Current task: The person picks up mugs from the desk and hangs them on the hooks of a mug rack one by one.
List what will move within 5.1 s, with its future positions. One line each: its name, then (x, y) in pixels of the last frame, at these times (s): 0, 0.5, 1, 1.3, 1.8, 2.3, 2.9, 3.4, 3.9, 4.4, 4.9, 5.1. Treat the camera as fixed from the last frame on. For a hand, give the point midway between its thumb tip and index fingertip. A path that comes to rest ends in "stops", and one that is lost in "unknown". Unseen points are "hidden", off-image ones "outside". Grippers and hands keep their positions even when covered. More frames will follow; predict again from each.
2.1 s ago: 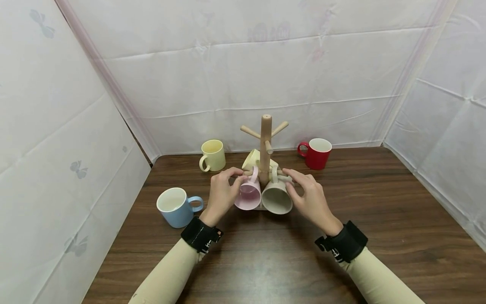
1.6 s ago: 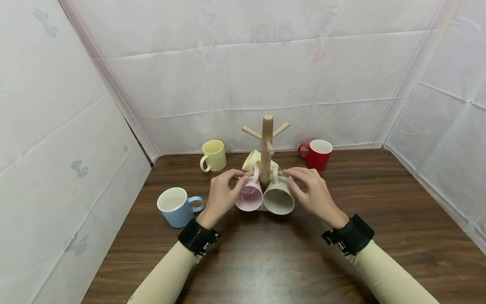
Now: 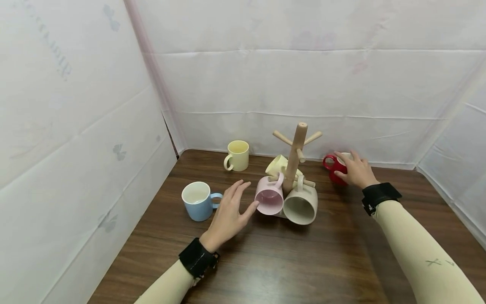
red mug: (337, 169) (337, 169) (337, 169) (339, 170) (342, 171) (345, 170) (351, 169) (351, 172) (347, 175) (336, 183) (332, 187) (325, 189)
right hand: (330, 163) (331, 163) (331, 163) (332, 163) (335, 165) (340, 164) (347, 165) (349, 170) (349, 174) (340, 182) (336, 186) (331, 189)

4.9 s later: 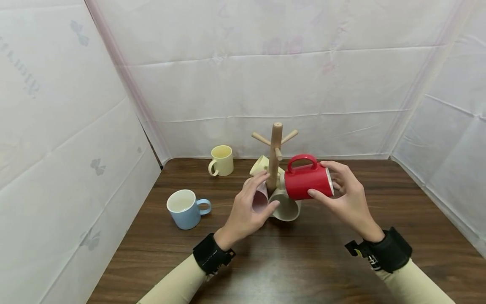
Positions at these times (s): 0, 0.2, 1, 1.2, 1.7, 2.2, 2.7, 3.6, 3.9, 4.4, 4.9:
red mug: (308, 181) (302, 183) (287, 192) (286, 192) (286, 190) (288, 187) (288, 182) (289, 179) (289, 177) (288, 175) (286, 173)
right hand: (312, 180) (307, 183) (291, 191) (291, 191) (293, 189) (296, 182) (294, 176) (295, 172) (295, 169) (294, 166) (292, 164)

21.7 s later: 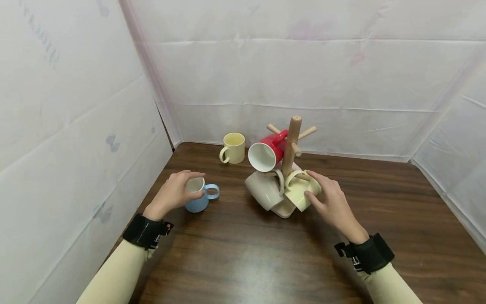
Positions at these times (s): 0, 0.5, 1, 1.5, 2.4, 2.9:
light blue mug: (197, 196) (203, 195) (216, 196) (236, 201) (269, 200) (279, 196)
left hand: (198, 184) (199, 182) (207, 184) (223, 190) (253, 190) (261, 187)
right hand: (301, 184) (307, 181) (305, 180) (300, 185) (290, 196) (289, 200)

